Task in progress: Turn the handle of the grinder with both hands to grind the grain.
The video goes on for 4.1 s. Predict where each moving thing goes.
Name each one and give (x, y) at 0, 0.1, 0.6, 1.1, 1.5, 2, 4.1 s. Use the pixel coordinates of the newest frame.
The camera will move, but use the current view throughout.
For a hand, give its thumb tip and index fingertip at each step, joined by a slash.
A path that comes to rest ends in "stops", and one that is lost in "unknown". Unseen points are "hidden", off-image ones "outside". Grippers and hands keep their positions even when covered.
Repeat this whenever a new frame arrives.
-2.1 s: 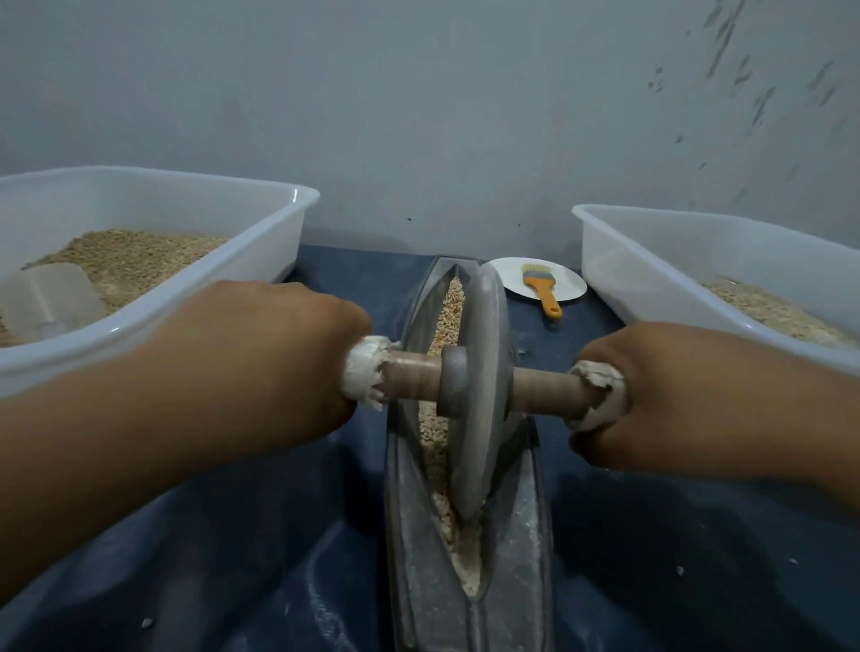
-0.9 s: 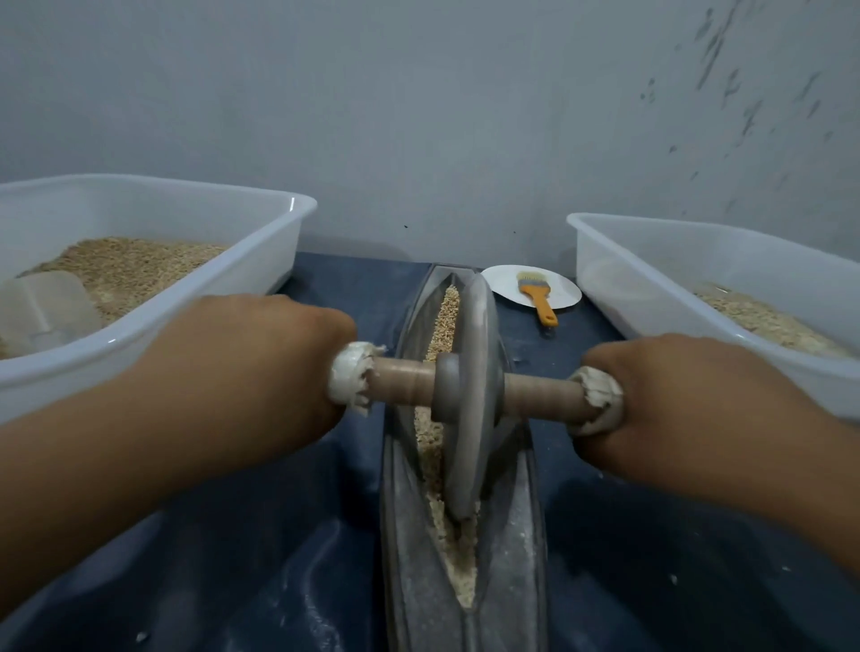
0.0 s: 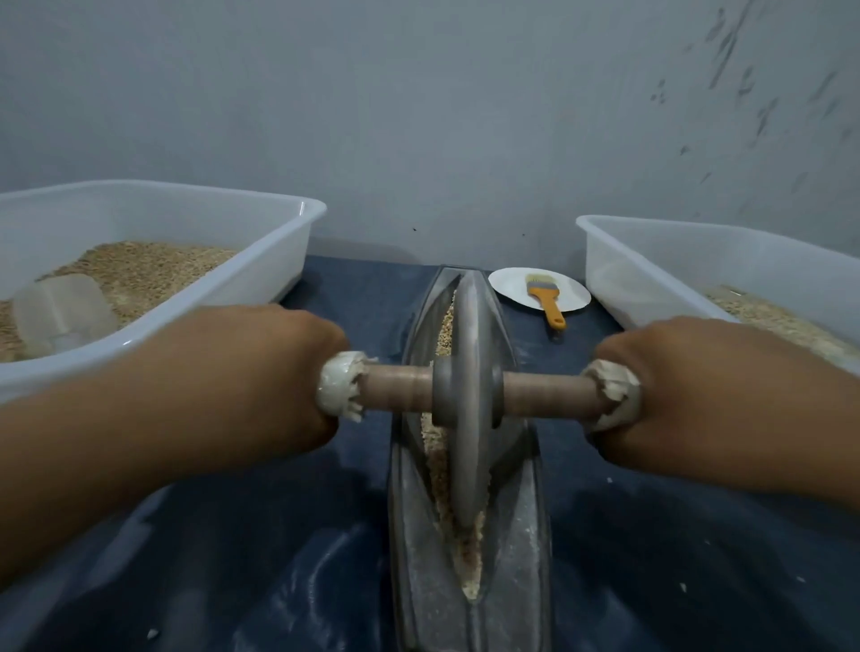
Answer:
metal grinding wheel with wooden axle handles: (470, 394) (471, 403) (466, 289) (464, 356) (486, 406) (479, 298) (460, 365)
left hand: (322, 419)/(330, 381) (316, 429)/(343, 377) (369, 290)/(361, 292) (343, 369)/(326, 361) (321, 403)/(306, 375) (370, 279)/(369, 272) (342, 388)/(342, 368)
right hand: (605, 440)/(587, 406) (623, 460)/(569, 409) (550, 306)/(560, 298) (575, 370)/(598, 363) (613, 461)/(588, 411) (561, 326)/(577, 326) (561, 387)/(591, 377)

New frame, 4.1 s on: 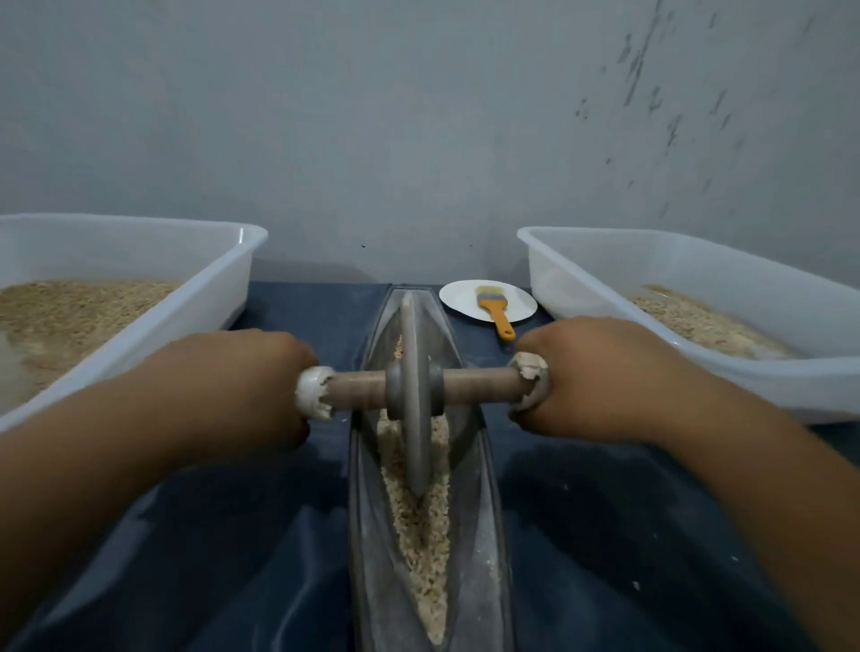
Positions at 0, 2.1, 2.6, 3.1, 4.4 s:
metal grinding wheel with wooden axle handles: (415, 390) (435, 416) (434, 330) (447, 423) (436, 424)
right hand: (513, 402)/(539, 390) (526, 477)/(527, 454) (492, 344)/(504, 344) (525, 470)/(510, 438) (538, 448)/(560, 430)

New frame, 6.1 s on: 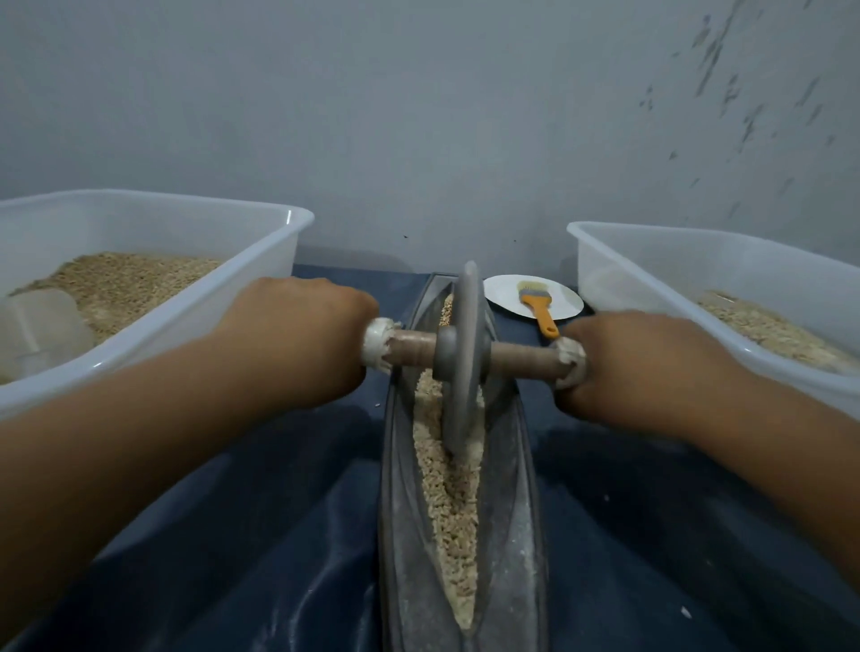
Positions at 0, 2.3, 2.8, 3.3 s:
metal grinding wheel with wooden axle handles: (465, 355) (448, 308) (481, 420) (465, 314)
left hand: (354, 348)/(343, 342) (364, 318)/(358, 312) unknown
right hand: (566, 385)/(584, 381) (520, 315)/(526, 304) (568, 463)/(527, 414) (538, 320)/(533, 312)

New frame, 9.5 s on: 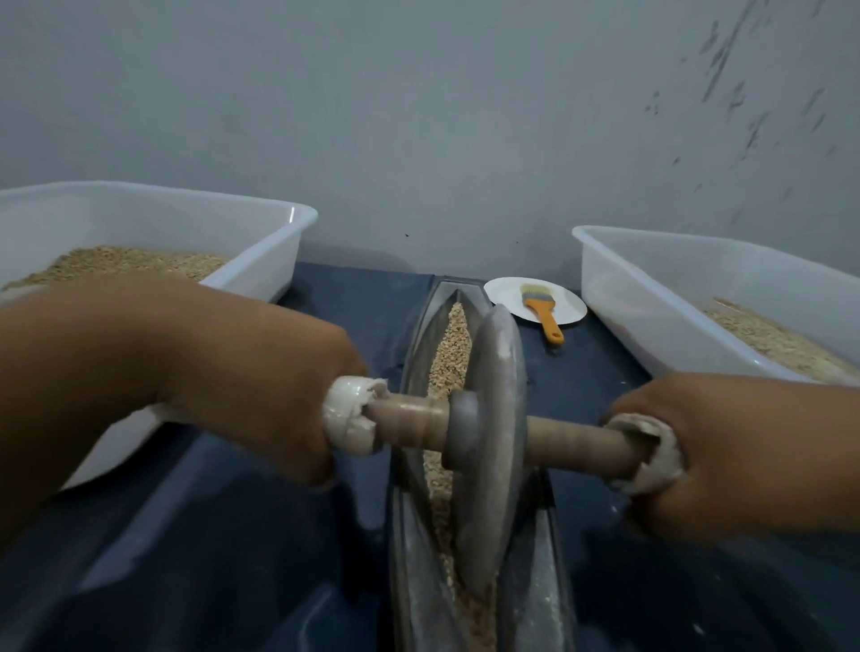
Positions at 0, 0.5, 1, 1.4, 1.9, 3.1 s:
metal grinding wheel with wooden axle handles: (492, 438) (462, 359) (476, 381) (496, 310) (461, 419) (470, 342)
left hand: (319, 485)/(368, 441) (356, 387)/(346, 372) (358, 410)/(348, 390) (404, 289)/(403, 275) (338, 437)/(317, 413) (392, 350)/(379, 338)
right hand: (640, 528)/(592, 468) (576, 365)/(599, 360) (575, 406)/(596, 400) (552, 343)/(560, 337) (618, 460)/(639, 444) (544, 360)/(558, 349)

